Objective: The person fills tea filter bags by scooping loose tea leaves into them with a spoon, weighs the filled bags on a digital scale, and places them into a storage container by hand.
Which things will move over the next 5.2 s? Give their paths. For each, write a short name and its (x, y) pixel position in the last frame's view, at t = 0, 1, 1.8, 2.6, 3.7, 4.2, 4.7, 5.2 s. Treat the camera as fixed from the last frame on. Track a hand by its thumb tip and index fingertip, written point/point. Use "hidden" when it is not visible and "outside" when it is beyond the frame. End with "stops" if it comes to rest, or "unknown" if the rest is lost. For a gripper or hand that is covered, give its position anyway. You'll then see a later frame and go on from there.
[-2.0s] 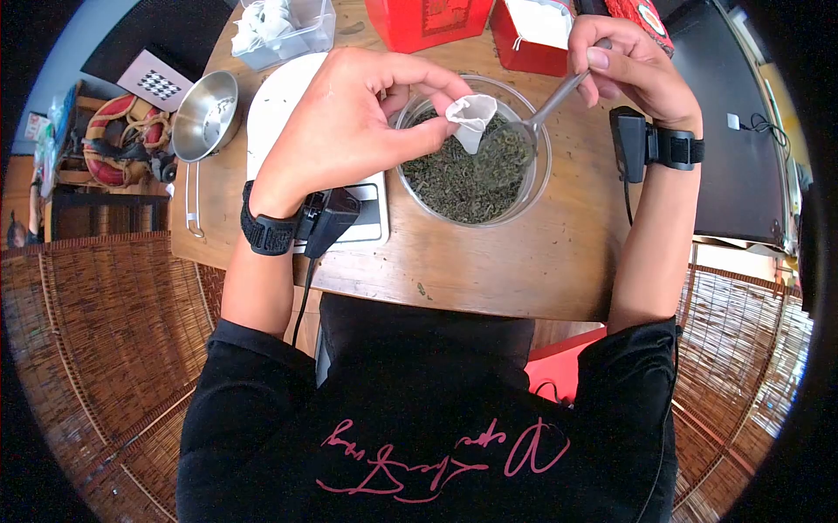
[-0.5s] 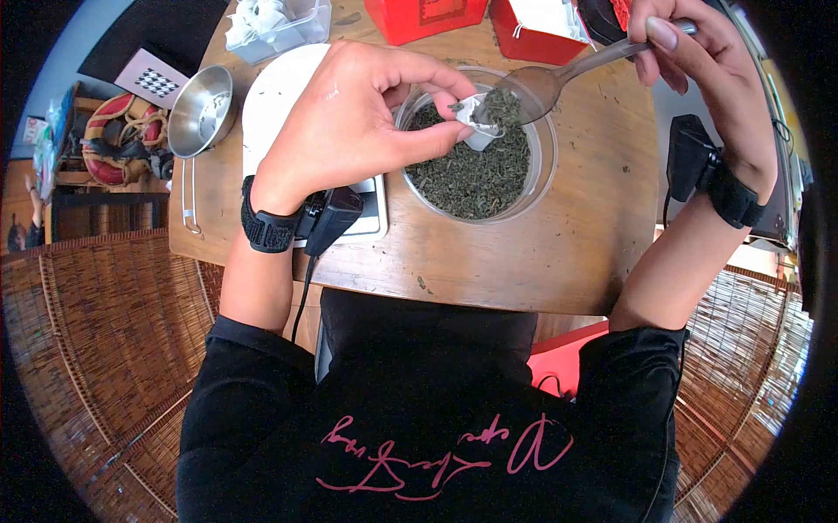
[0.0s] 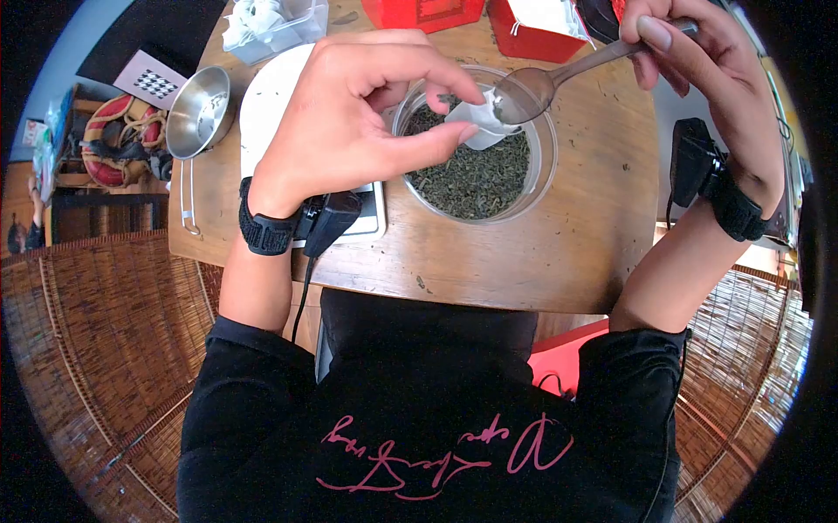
translucent gray plastic spoon: (574, 69) (583, 54) (490, 156) (570, 100) (597, 76) (598, 120) (495, 141) (506, 149)
left hand: (451, 130)/(467, 93) (455, 112)/(458, 101) (455, 98)/(455, 78) (455, 118)/(459, 107) (458, 123)/(466, 113) (456, 110)/(453, 97) (453, 97)/(450, 82) (461, 110)/(459, 98)
right hand: (638, 54)/(627, 63) (614, 110)/(610, 113) (516, 124)/(510, 133) (628, 46)/(616, 56) (666, 65)/(653, 67) (677, 93)/(665, 82) (541, 117)/(522, 119) (544, 110)/(532, 121)

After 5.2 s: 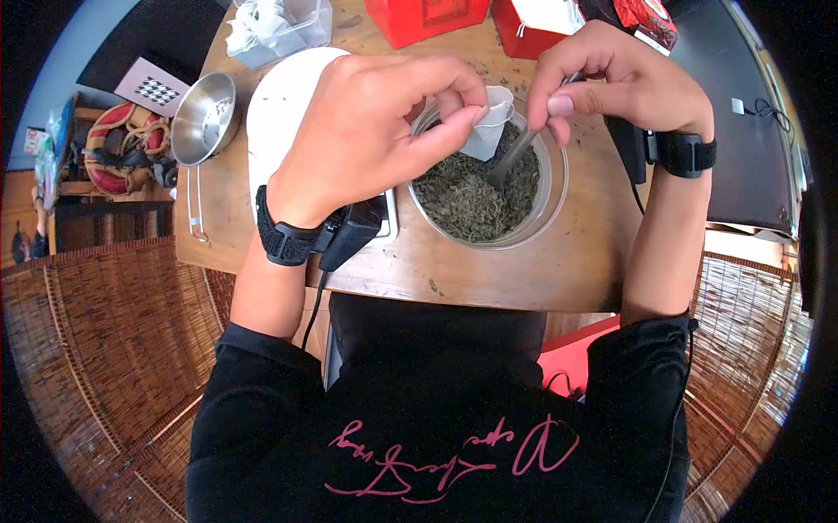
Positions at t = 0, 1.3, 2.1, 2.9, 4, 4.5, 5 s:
white tea filter bag: (488, 124) (487, 149) (490, 149) (479, 120) (484, 141) (484, 153) (490, 147)
translucent gray plastic spoon: (516, 152) (582, 78) (577, 94) (527, 140) (553, 93) (568, 61) (577, 57)
left hand: (471, 114)/(470, 102) (466, 132)/(469, 124) (467, 133)/(468, 126) (460, 101)/(460, 89) (466, 132)/(472, 120) (468, 137)/(478, 126) (472, 131)/(481, 122)
right hand: (553, 113)/(541, 124) (649, 50)/(632, 49) (692, 87)/(671, 81) (547, 112)/(540, 108) (596, 9)/(578, 27) outside/(616, 3) outside/(629, 5)

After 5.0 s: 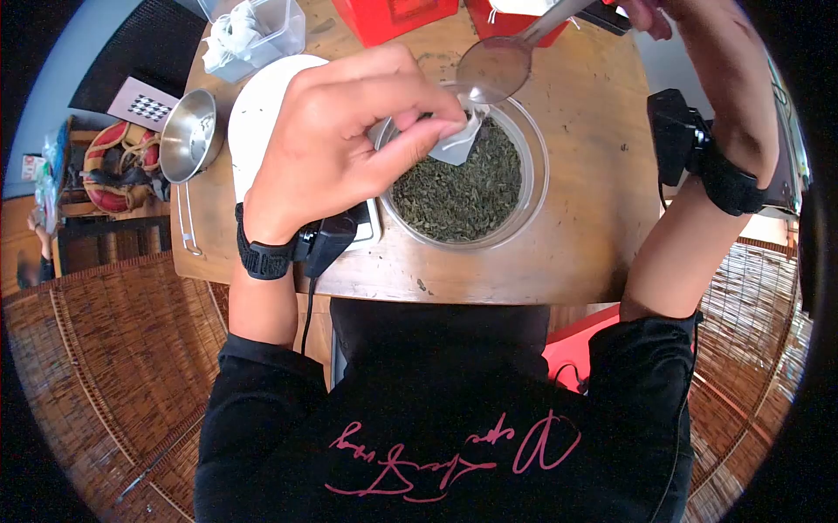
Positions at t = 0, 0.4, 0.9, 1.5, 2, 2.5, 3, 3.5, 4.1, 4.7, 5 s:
white tea filter bag: (457, 140) (450, 119) (434, 79) (447, 82) (465, 114) (465, 113) (464, 111) (463, 107) (462, 102) (461, 105) (456, 94)
translucent gray plastic spoon: (534, 34) (499, 82) (495, 66) (515, 55) (539, 24) (541, 20) (546, 14) (552, 5) (540, 21) (539, 9) (518, 52)
round clear plastic tub of tea leaves: (465, 174) (465, 174) (463, 104) stops
left hand: (437, 126)/(445, 115) (428, 106)/(424, 97) (410, 68)/(404, 64) (422, 88)/(421, 79) (432, 113)/(442, 95) (432, 110)/(439, 92) (431, 108)/(438, 90) unknown
right hand: outside (515, 49)/(519, 60) (502, 33)/(493, 57) outside/(514, 22) outside outside outside outside outside/(571, 2) outside (525, 4)/(525, 19)

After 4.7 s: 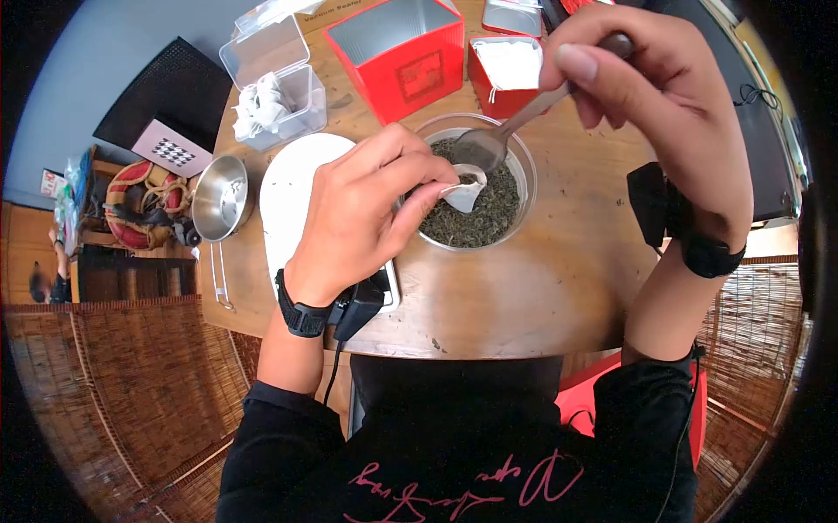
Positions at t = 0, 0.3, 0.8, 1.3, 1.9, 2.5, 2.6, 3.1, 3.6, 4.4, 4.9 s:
white tea filter bag: (465, 191) (460, 181) (444, 178) (462, 174) (467, 191) (466, 189) (466, 191) (462, 182) (449, 172) (454, 168) (470, 189)
translucent gray plastic spoon: (521, 118) (511, 142) (505, 146) (534, 116) (524, 104) (516, 124) (500, 144) (545, 93) (493, 160) (523, 124) (516, 96)
left hand: (437, 190)/(440, 177) (436, 178)/(434, 170) (425, 165)/(421, 158) (435, 177)/(436, 166) (441, 188)/(447, 175) (439, 185)/(446, 174) (439, 186)/(447, 176) (435, 182)/(440, 171) (424, 162)/(419, 155) (433, 166)/(431, 161) (442, 181)/(448, 174)
right hand: (562, 59)/(550, 81) (515, 97)/(517, 107) (502, 105)/(505, 131) (567, 41)/(559, 70) (563, 38)/(555, 66) (555, 71)/(541, 90) (547, 95)/(534, 108) (582, 35)/(572, 68) (486, 129)/(496, 150) (557, 53)/(546, 76) (573, 30)/(556, 49)

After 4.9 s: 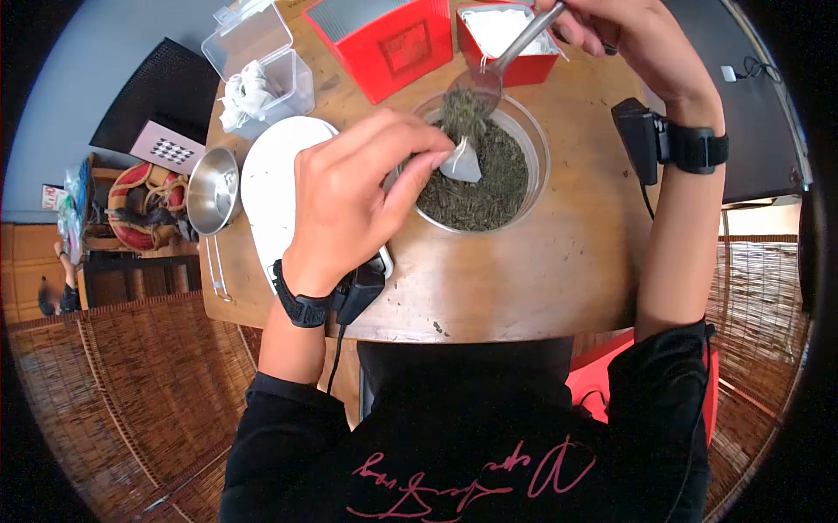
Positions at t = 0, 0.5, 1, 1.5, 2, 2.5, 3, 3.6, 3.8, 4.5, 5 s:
white tea filter bag: (461, 161) (460, 161) (459, 165) (466, 151) (456, 151) (444, 168) (445, 162) (464, 174) stops
translucent gray plastic spoon: (505, 60) (507, 59) (499, 79) (565, 36) (500, 112) (485, 152) (505, 97) (503, 63) (499, 71) (479, 80) (483, 90)
left hand: (430, 155)/(436, 146) (427, 156)/(433, 147) (427, 159)/(434, 148) (431, 157)/(436, 145) (423, 152)/(422, 143) (425, 150)/(418, 139) (427, 157)/(425, 145) (432, 165)/(438, 153) stops
right hand: outside/(545, 8) outside/(548, 11) outside/(532, 27) outside (478, 59)/(497, 89) (477, 81)/(498, 117) outside/(524, 38) outside/(539, 2) outside/(525, 13) outside/(526, 15) outside/(516, 23)

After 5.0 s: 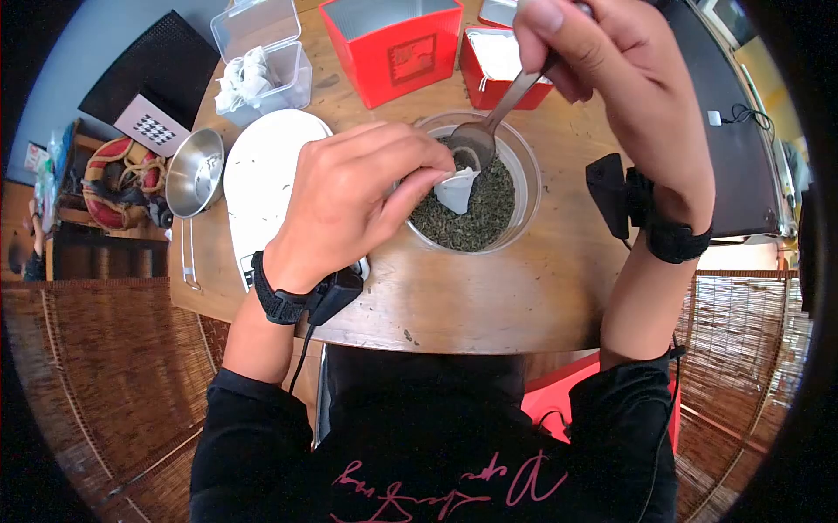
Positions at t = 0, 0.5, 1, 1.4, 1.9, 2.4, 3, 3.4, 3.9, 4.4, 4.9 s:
white tea filter bag: (456, 187) (456, 188) (457, 182) (458, 190) (459, 186) (448, 169) (432, 155) (441, 160) (441, 180) (426, 186) (453, 214)
translucent gray plastic spoon: (505, 105) (504, 108) (534, 90) (503, 114) (523, 103) (522, 130) (467, 201) stops
left hand: (427, 175)/(432, 162) (430, 173)/(434, 162) (427, 173)/(431, 160) (427, 174)/(433, 166) (430, 172)/(431, 165) (419, 148)/(413, 137) (414, 136)/(405, 123) (435, 158)/(419, 103) (444, 187)/(442, 140) (444, 192)/(438, 146) (450, 190)/(459, 165)
right hand: outside/(536, 50) (527, 5)/(530, 63) outside/(558, 40) outside/(522, 62) outside/(544, 65) (534, 34)/(533, 69) (469, 149)/(486, 125) (467, 131)/(477, 118) (461, 139)/(470, 125) (449, 158)/(463, 146) (490, 152)/(501, 137)

